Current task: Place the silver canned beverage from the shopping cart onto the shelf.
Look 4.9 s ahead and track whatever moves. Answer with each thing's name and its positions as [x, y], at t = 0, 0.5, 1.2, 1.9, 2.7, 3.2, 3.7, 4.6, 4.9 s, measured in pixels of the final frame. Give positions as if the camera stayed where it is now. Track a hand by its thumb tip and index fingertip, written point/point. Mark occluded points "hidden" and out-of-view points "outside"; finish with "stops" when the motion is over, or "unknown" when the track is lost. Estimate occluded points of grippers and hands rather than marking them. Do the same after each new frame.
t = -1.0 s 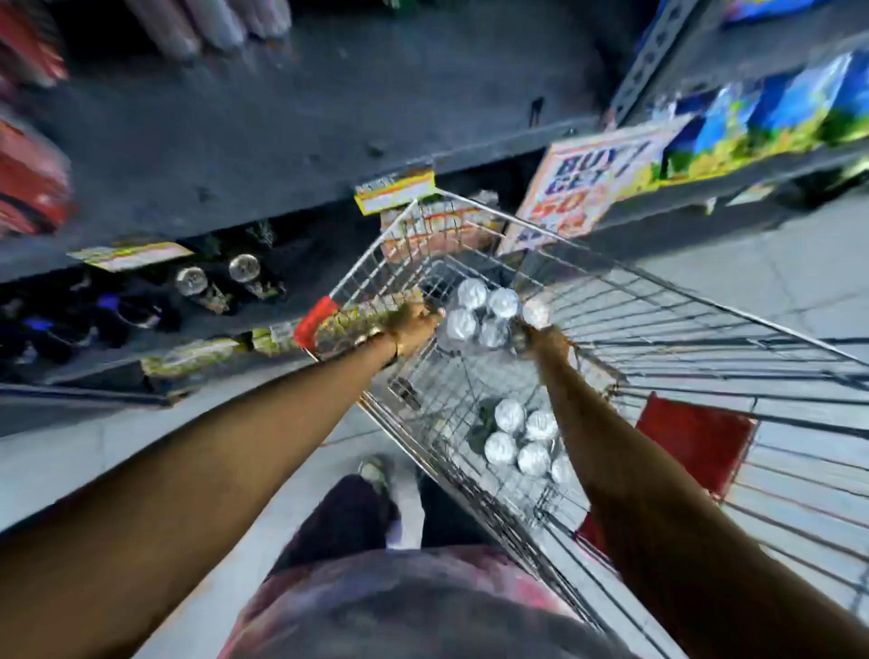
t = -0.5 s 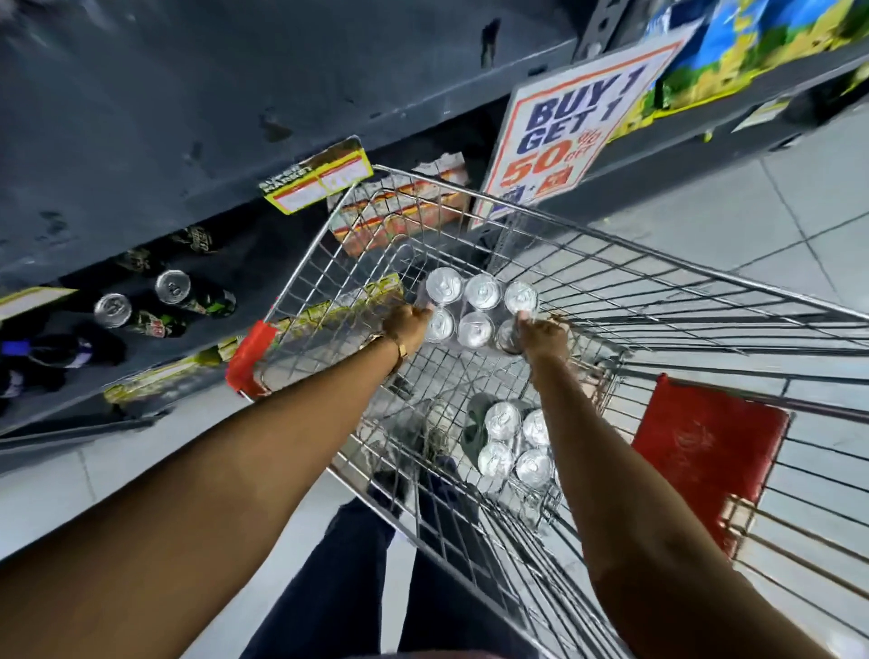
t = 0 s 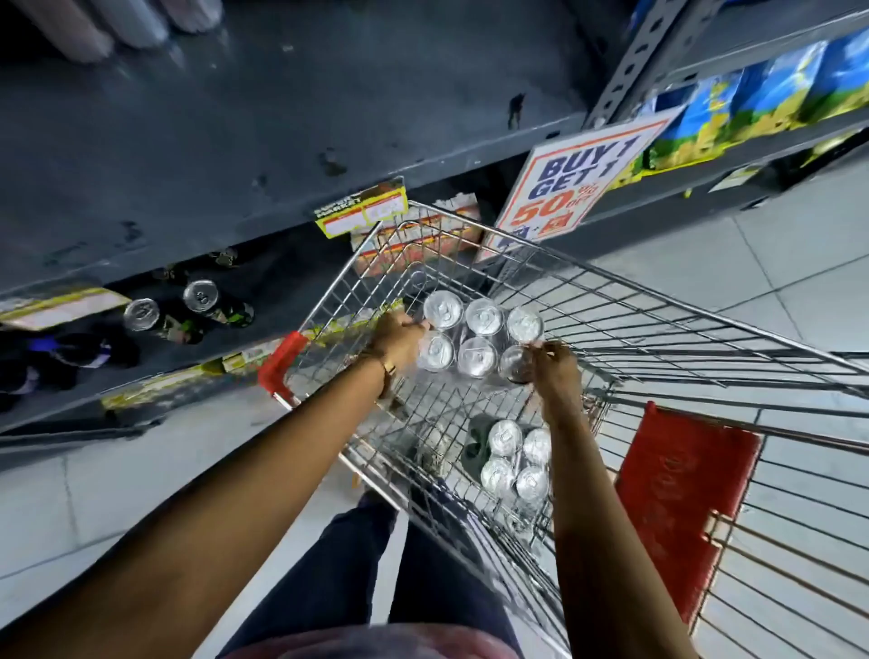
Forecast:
six-pack of silver cans: [477, 341] [358, 212] [114, 70] [94, 76] stops
six-pack of green cans: [513, 462] [513, 462] [513, 462] [513, 462] [530, 462] [519, 349] outside outside outside
left hand: [432, 322]/[427, 333] [161, 154]/[204, 226] outside [447, 325]/[435, 301] [496, 439]/[479, 445] [471, 288]/[449, 316] outside outside/[370, 20] outside/[371, 13]
right hand: [532, 345]/[524, 354] [478, 141]/[475, 169] outside [514, 339]/[507, 347] [562, 464]/[560, 472] [595, 360]/[583, 393] outside/[590, 9] outside outside

